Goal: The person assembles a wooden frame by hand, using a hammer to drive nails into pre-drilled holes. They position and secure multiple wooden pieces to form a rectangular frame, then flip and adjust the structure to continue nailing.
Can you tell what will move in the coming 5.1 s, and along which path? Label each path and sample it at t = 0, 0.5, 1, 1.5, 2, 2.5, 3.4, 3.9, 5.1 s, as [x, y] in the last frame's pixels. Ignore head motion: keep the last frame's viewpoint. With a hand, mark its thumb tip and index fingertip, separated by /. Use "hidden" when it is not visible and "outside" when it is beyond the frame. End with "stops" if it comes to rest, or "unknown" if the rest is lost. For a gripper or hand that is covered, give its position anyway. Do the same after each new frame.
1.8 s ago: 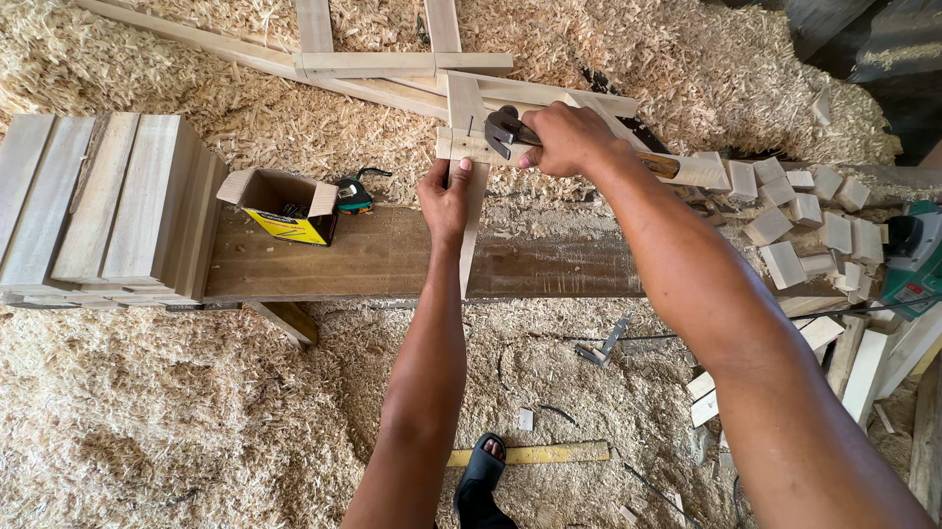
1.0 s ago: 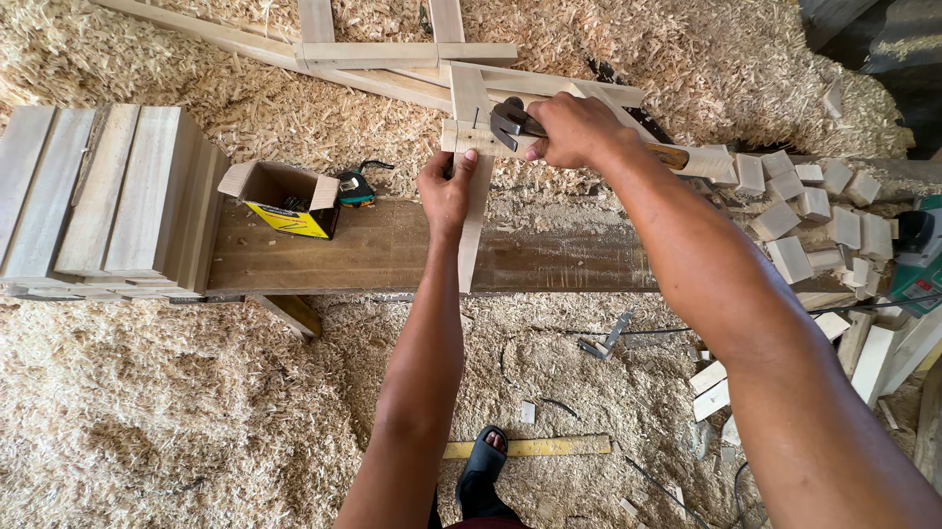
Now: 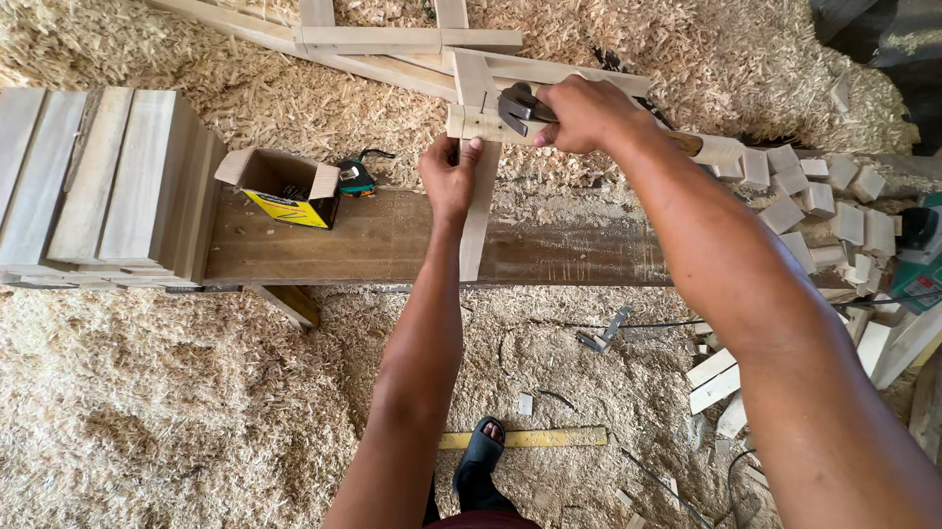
claw hammer with wooden handle: [539, 113] [542, 107] [543, 107] [547, 102] [542, 87] [503, 57] [513, 55] stops
wooden frame assembly: [499, 129] [504, 124] [505, 126] [510, 120] [507, 105] [473, 81] [484, 81] [485, 78] [487, 86]
left hand: [478, 138]/[474, 144] [481, 132]/[478, 132] [486, 137]/[481, 142] [495, 128]/[488, 123] [484, 111]/[485, 114] [455, 84]/[455, 89] [462, 86]/[463, 99] [463, 86]/[465, 92] [476, 94]/[467, 104]
right hand: [538, 145]/[548, 114] [543, 143]/[557, 119] [546, 139]/[554, 108] [556, 136]/[562, 108] [557, 114]/[556, 97] [516, 85]/[521, 68] stops

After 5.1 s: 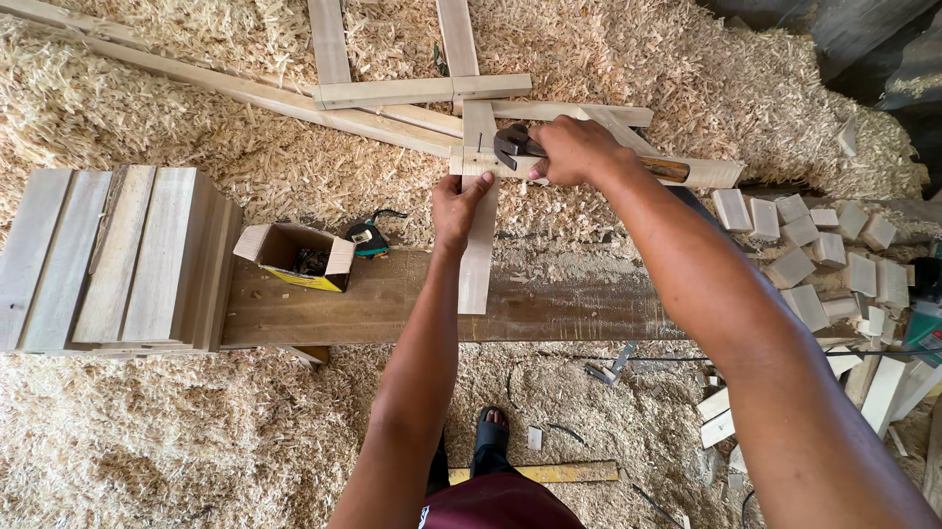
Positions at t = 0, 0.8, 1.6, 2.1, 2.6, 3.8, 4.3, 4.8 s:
claw hammer with wooden handle: [530, 147] [534, 140] [515, 90] [512, 85] [510, 91] stops
left hand: [490, 177]/[480, 182] [485, 173]/[481, 177] [484, 172]/[484, 175] [484, 173]/[482, 172] [482, 173]/[480, 181] [475, 175]/[452, 167] stops
right hand: [532, 176]/[538, 149] [534, 170]/[532, 141] [523, 98]/[510, 67] [518, 97]/[501, 66] [515, 100]/[502, 70] stops

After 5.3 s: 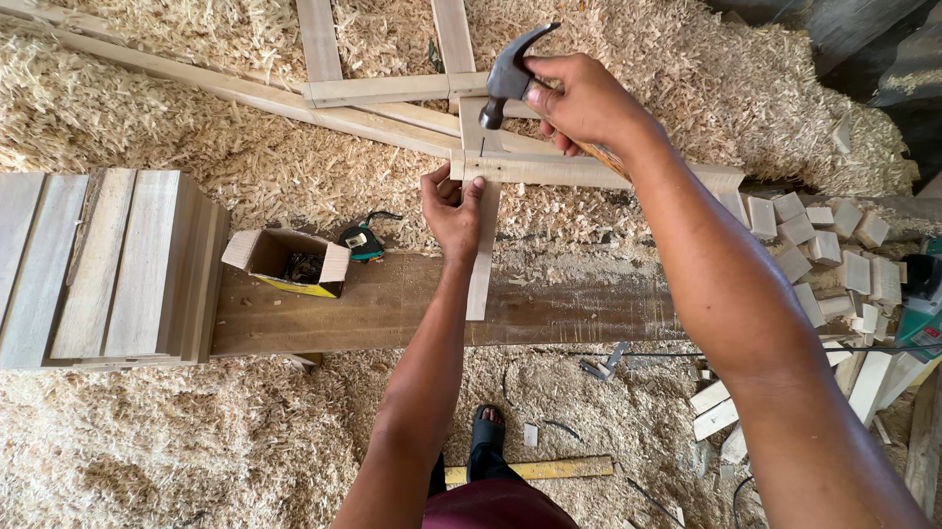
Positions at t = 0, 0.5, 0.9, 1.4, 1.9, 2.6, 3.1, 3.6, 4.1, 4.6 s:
claw hammer with wooden handle: [524, 85] [522, 89] [528, 63] [527, 69] [520, 91] [544, 30] [522, 98] [528, 89] [534, 79] [527, 94]
right hand: [528, 97]/[515, 66] [535, 100]/[520, 66] [542, 80]/[529, 43] [537, 98]/[532, 57] [525, 108]/[518, 72] [549, 44]/[544, 12] [525, 105]/[518, 71] unknown

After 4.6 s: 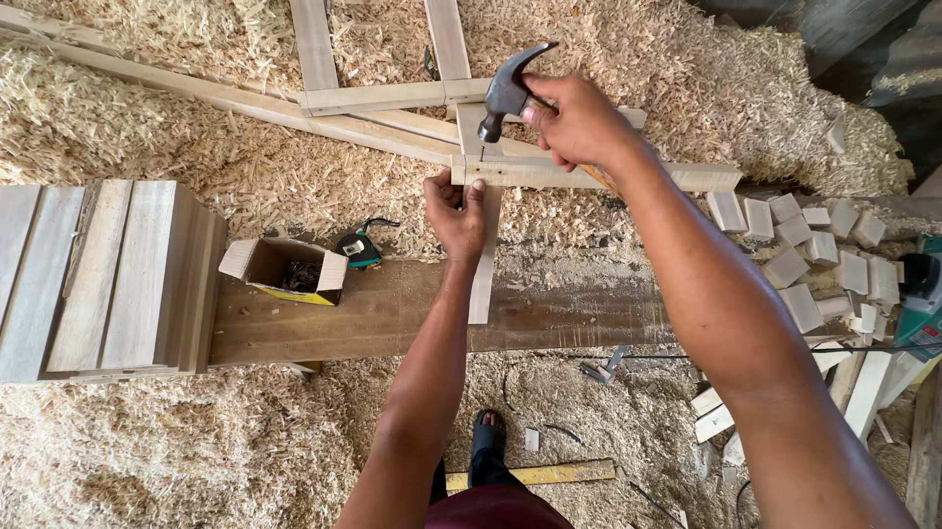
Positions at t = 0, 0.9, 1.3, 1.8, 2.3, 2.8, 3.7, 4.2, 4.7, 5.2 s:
claw hammer with wooden handle: [521, 101] [517, 108] [517, 108] [525, 94] [526, 115] [526, 112] [548, 34] [518, 101] [519, 95] [524, 85]
left hand: [481, 180]/[456, 176] [481, 180]/[456, 174] [478, 179]/[457, 174] [479, 181]/[458, 177] [483, 181]/[458, 177] [481, 180]/[459, 176] [479, 178]/[458, 174] [482, 179]/[459, 171] [482, 174]/[460, 171] [478, 163]/[460, 154]
right hand: [524, 115]/[515, 79] [522, 120]/[514, 85] [521, 122]/[516, 85] [531, 111]/[525, 75] [529, 127]/[521, 90] [529, 125]/[521, 90] [561, 61]/[556, 16] [513, 121]/[508, 81] [533, 96]/[524, 59] [526, 105]/[514, 67]

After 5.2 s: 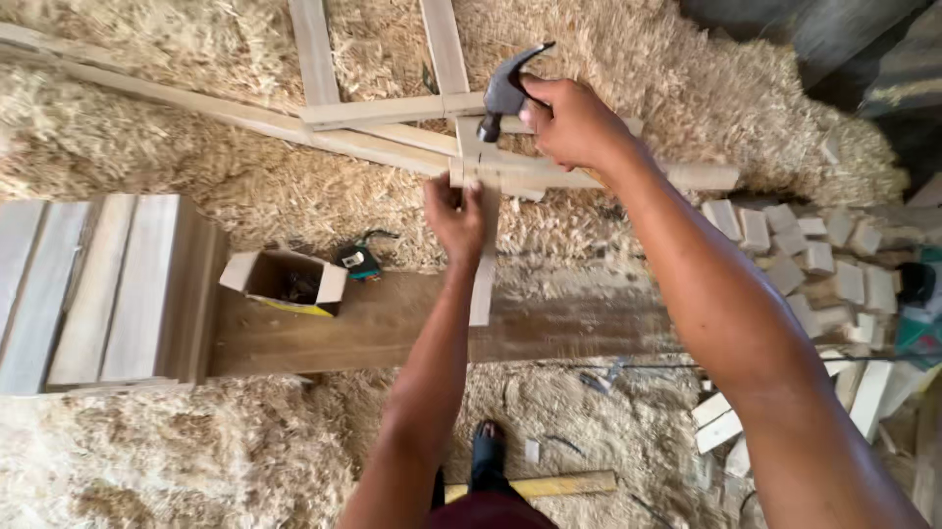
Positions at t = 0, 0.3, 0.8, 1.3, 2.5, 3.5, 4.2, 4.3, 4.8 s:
claw hammer with wooden handle: [518, 103] [512, 98] [551, 13] [615, 122] [606, 92] [607, 128] [533, 50] [501, 139] [520, 146]
left hand: [475, 176]/[457, 168] [484, 187]/[461, 189] [495, 195]/[489, 197] [496, 196]/[485, 198] [495, 195]/[485, 200] [497, 195]/[488, 192] [497, 198]/[489, 206] [500, 193]/[496, 197] [297, 233]/[288, 234]
right hand: [521, 122]/[509, 86] [517, 113]/[506, 76] [564, 16]/[556, 20] outside/[584, 15] outside [553, 12]/[546, 25] [515, 88]/[515, 66] [508, 151]/[501, 118] [522, 166]/[514, 126]

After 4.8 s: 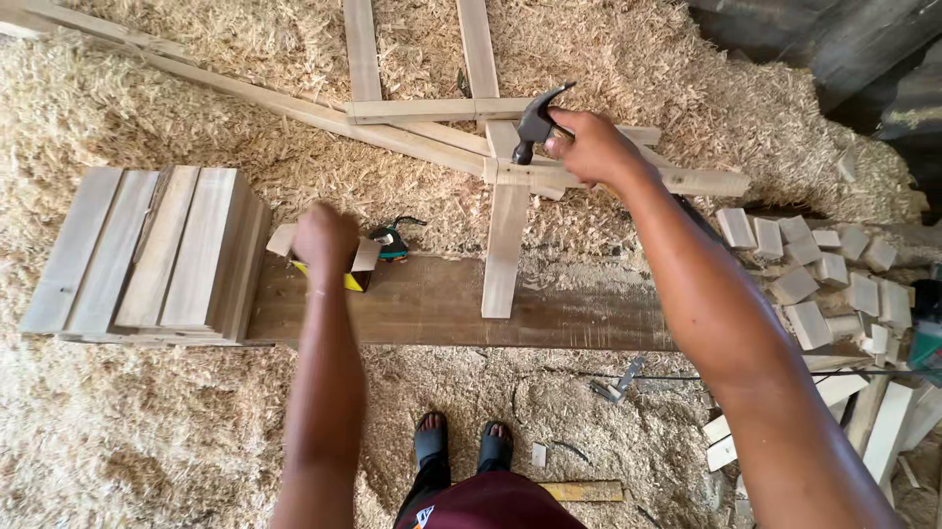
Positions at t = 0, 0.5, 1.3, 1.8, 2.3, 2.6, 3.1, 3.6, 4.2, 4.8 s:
claw hammer with wooden handle: [548, 132] [528, 140] [364, 253] [393, 243] [543, 147] [614, 126] [600, 104] [595, 61] [574, 100] [598, 70]
small metal nail: hidden hidden hidden hidden [494, 124] [532, 134] [529, 139] [529, 140] [530, 149] [531, 158]
left hand: [340, 208]/[332, 208] [349, 254]/[346, 244] [331, 251]/[329, 248] [338, 187]/[326, 199] [488, 131]/[496, 118] [538, 136]/[538, 130] [529, 147]/[527, 147] [528, 149]/[526, 149] [529, 153]/[526, 152] [535, 197]/[520, 202]
right hand: [548, 149]/[542, 115] [526, 154]/[531, 116] [335, 238]/[339, 225] [372, 225]/[368, 217] [529, 150]/[529, 147] [605, 144]/[606, 124] [599, 121]/[603, 77] [591, 77]/[592, 33] [581, 114]/[578, 89] [595, 84]/[594, 44]

